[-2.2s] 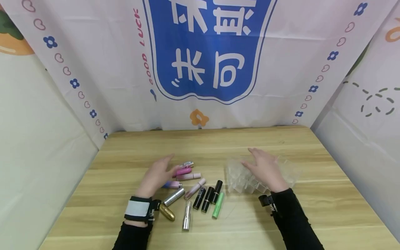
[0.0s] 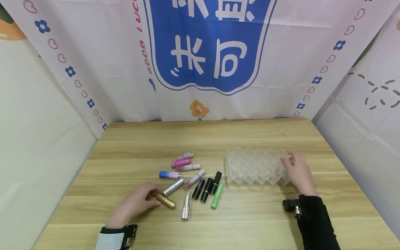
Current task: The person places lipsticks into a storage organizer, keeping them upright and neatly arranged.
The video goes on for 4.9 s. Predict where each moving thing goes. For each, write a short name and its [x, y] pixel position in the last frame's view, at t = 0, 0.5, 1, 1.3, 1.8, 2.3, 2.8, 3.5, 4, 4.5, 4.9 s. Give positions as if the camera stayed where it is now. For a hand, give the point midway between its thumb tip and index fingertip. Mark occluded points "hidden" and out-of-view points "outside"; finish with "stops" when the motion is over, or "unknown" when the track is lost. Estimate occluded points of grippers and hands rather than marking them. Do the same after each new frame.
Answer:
gold bullet-shaped lipstick: [165, 200] [166, 200] [166, 198] [165, 196] [166, 190] [170, 181] [180, 173] [192, 165] [200, 160] [210, 161] [215, 158]
left hand: [156, 198] [156, 199] [155, 198] [154, 195] [156, 190] [160, 183] [169, 176] [182, 171] [191, 164] [199, 162] [206, 158]

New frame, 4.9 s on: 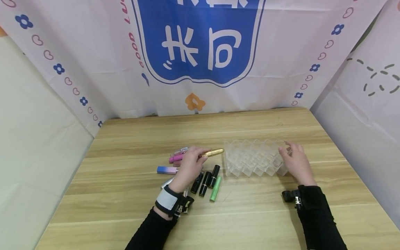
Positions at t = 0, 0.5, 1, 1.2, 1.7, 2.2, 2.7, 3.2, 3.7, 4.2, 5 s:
gold bullet-shaped lipstick: [212, 153] [218, 145] [220, 146] [223, 145] [231, 151] [231, 154] [231, 154] [231, 157] stops
left hand: [203, 153] [212, 150] [216, 142] [220, 143] [228, 149] [228, 153] [228, 155] stops

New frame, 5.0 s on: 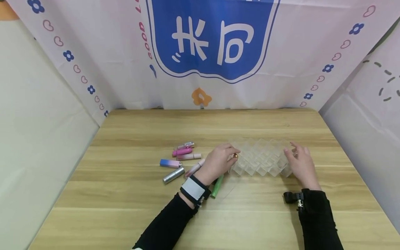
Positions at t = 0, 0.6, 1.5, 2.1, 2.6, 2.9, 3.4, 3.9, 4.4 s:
plain silver cylindrical lipstick: [174, 175] [174, 175] [174, 175] [174, 175] [174, 175] [180, 171] [180, 171] [180, 171] [182, 168]
left hand: [233, 156] [221, 151] [193, 157] [182, 163] [179, 170] [180, 170] [181, 170] [182, 171] [181, 167]

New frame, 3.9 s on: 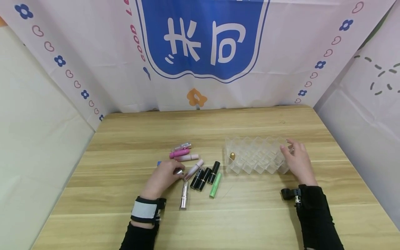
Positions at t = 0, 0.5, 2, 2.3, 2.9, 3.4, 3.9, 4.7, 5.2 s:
plain silver cylindrical lipstick: [176, 173] [178, 170] [188, 157] [193, 154] [203, 148] [211, 144] [222, 141] [232, 141] [233, 143]
left hand: [180, 173] [178, 169] [186, 151] [190, 149] [200, 143] [208, 140] [219, 137] [230, 139] [231, 141]

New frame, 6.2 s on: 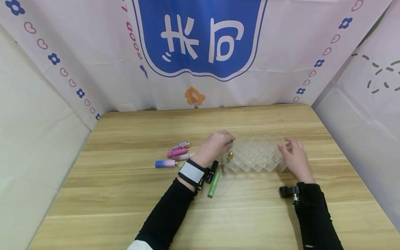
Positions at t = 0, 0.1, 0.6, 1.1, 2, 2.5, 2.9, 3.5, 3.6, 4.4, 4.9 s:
left hand: [228, 143] [228, 143] [228, 144] [226, 145] [208, 142] [195, 146] [186, 151] [175, 159] [174, 161] [171, 162] [171, 165]

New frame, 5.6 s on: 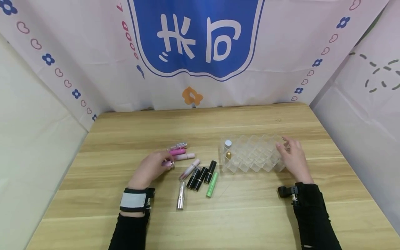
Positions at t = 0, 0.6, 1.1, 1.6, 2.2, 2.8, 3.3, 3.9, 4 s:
blue and pink gradient lipstick: [168, 164] [171, 161] [176, 157] [185, 154] [199, 149] [214, 149] [224, 150] [234, 153] [234, 153]
left hand: [168, 164] [171, 158] [175, 152] [182, 150] [198, 143] [214, 145] [224, 145] [234, 148] [235, 148]

